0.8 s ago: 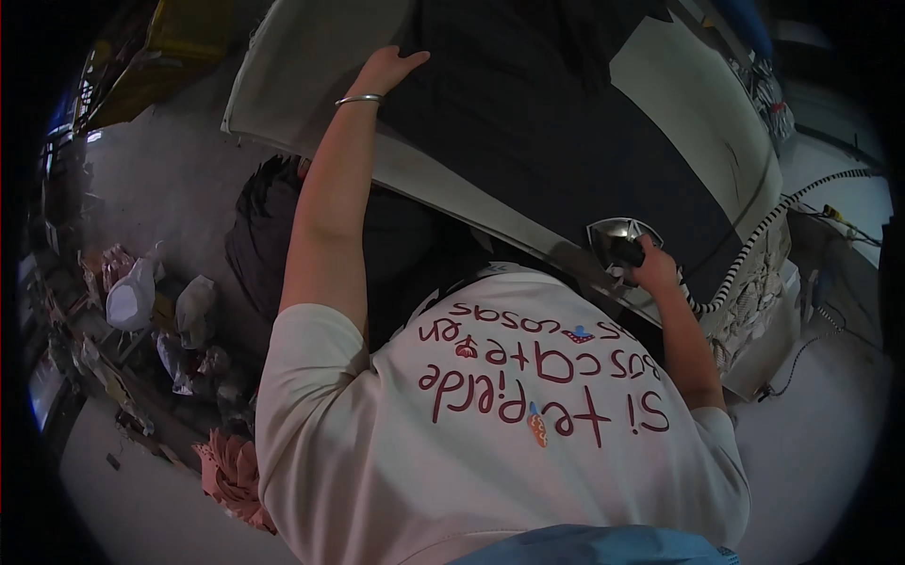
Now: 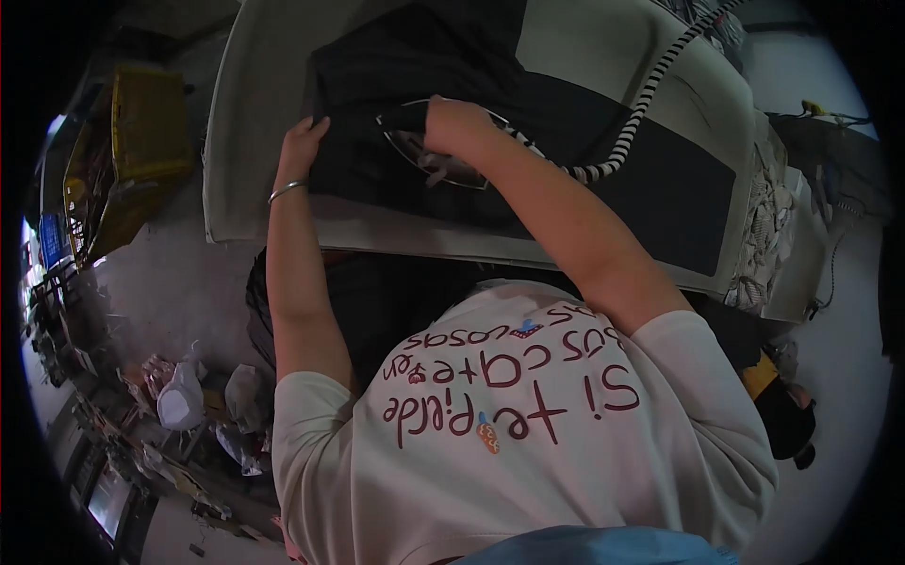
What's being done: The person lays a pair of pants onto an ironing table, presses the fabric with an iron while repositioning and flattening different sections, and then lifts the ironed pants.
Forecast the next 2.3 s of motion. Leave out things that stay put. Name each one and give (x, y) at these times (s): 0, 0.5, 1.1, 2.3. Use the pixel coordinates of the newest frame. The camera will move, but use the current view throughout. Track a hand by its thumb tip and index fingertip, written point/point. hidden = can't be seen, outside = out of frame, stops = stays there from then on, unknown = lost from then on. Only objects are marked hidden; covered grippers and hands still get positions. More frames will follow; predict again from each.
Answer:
dark gray pants: (474, 106) (428, 127) (476, 139) (655, 543)
metal steam iron: (445, 145) (593, 123) (639, 89) (639, 89)
left hand: (328, 114)/(328, 121) (280, 145)/(281, 138) (287, 193)/(283, 147) (687, 527)/(688, 541)
right hand: (436, 137)/(443, 117) (604, 109)/(608, 92) (465, 87)/(467, 85) outside

